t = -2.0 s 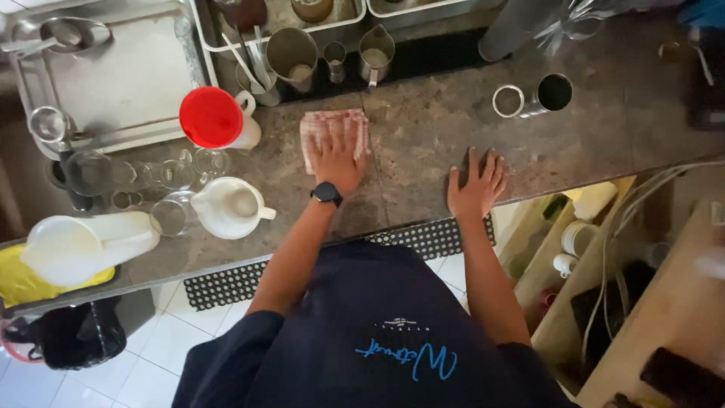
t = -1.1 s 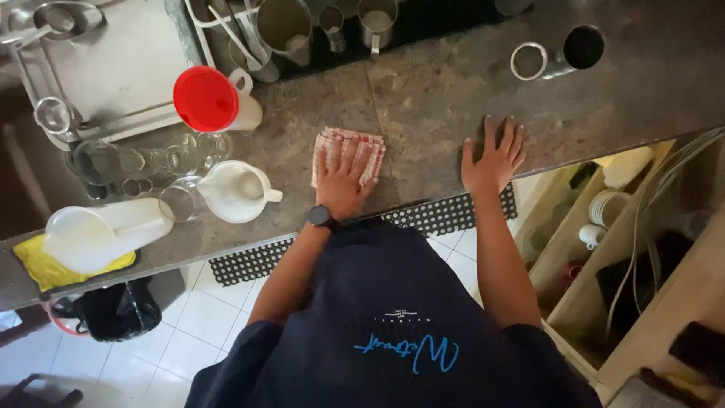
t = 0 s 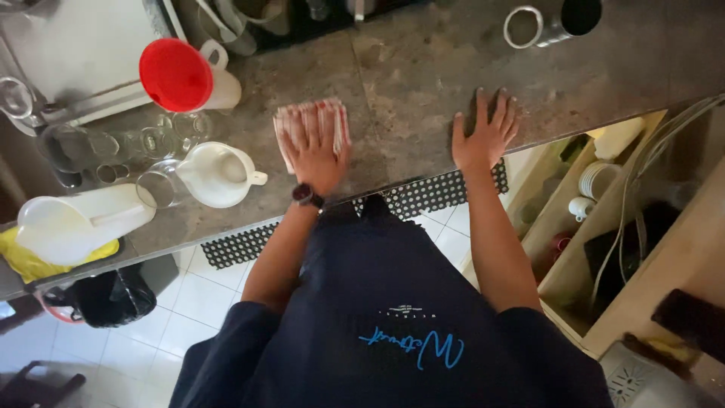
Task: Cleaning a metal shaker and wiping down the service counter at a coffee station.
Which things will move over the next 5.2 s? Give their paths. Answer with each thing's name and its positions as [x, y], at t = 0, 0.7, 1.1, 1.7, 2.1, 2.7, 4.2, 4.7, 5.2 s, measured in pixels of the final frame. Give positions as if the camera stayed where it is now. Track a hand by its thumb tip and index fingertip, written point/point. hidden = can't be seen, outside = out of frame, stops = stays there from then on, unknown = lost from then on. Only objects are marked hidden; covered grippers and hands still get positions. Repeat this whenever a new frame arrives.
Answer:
red and white checked cloth: [312, 134] [321, 129] [354, 152] [361, 125] [386, 66] [392, 69] [322, 129] [316, 155] [368, 154]
left hand: [350, 141]/[332, 109] [360, 140]/[344, 108] [384, 168]/[377, 133] [392, 139]/[383, 104] [426, 76]/[411, 38] [424, 84]/[413, 44] [363, 141]/[331, 106] [357, 169]/[328, 133] [391, 167]/[388, 131]

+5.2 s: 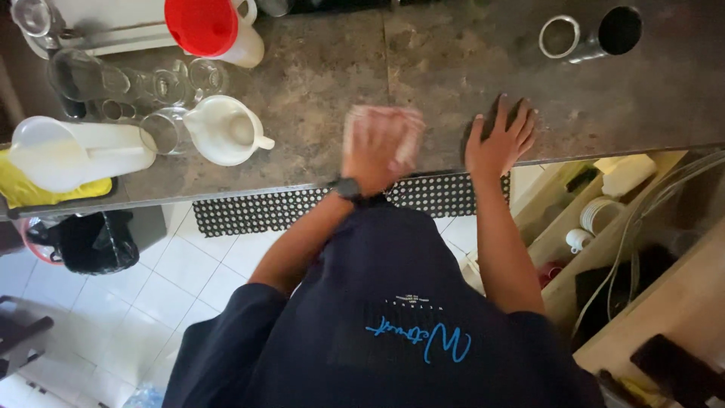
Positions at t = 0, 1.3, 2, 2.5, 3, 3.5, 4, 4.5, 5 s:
red and white checked cloth: [383, 137] [315, 84] [409, 117] [390, 84] [424, 111] [395, 125] [423, 103] [447, 110] [458, 144]
left hand: [404, 155]/[407, 117] [354, 99]/[326, 61] [429, 143]/[434, 103] [425, 99]/[412, 59] [352, 149]/[335, 113] [348, 156]/[329, 121] stops
right hand: [478, 112]/[503, 95] [472, 112]/[497, 91] [472, 114]/[496, 96] [476, 118]/[500, 100] [390, 128]/[399, 93] [372, 152]/[364, 122] [390, 127]/[395, 91] [416, 119]/[426, 87] [427, 148]/[440, 118]

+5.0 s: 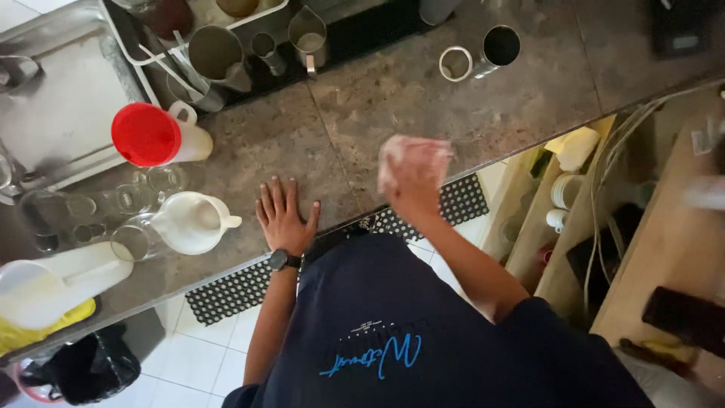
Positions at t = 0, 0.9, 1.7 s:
red and white checked cloth: [413, 165] [372, 140] [372, 140]
small metal shaker lid: [455, 63] [446, 65] [352, 23]
right hand: [388, 178]/[390, 149] [433, 74]/[459, 46] [341, 38]/outside

